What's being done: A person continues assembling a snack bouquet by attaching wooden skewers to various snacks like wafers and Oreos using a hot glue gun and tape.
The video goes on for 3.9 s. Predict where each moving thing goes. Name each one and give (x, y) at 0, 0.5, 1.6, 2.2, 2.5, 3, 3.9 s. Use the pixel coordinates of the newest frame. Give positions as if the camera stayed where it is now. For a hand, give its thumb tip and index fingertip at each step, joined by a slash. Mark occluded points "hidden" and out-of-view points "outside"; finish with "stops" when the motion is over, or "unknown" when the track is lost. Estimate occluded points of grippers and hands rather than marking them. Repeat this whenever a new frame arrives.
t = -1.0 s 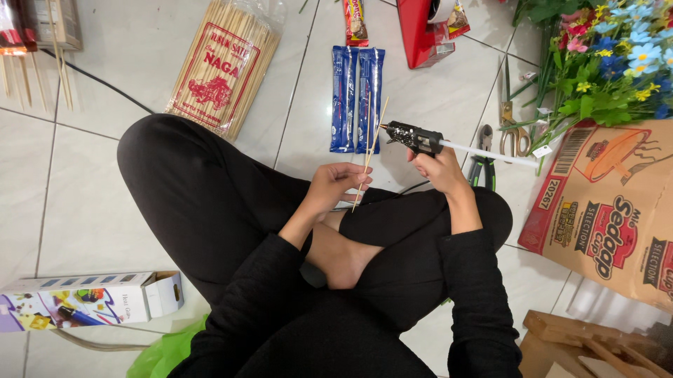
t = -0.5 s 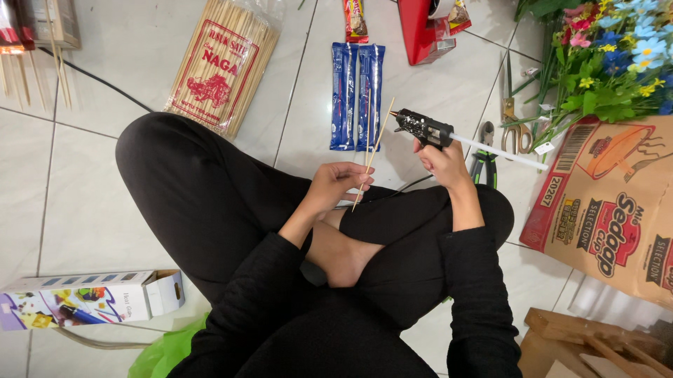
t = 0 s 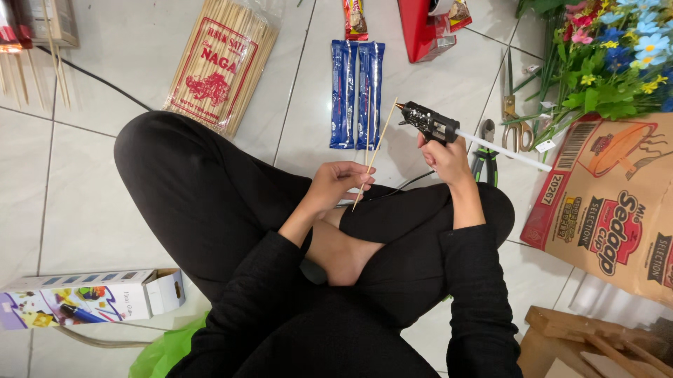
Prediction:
black hot glue gun: (429, 123) (431, 122) (446, 121) stops
wooden skewer: (374, 154) (375, 156) (340, 139) (339, 140) (341, 140) stops
left hand: (368, 176)/(370, 170) (369, 178)/(371, 172) (345, 162)/(341, 159) (341, 162)/(341, 157) (344, 160)/(341, 157) stops
right hand: (421, 148)/(417, 149) (426, 146)/(421, 145) (340, 183)/(344, 179) (342, 181)/(342, 179) (343, 180)/(342, 181) (347, 181)/(342, 182) (392, 141)/(391, 128)

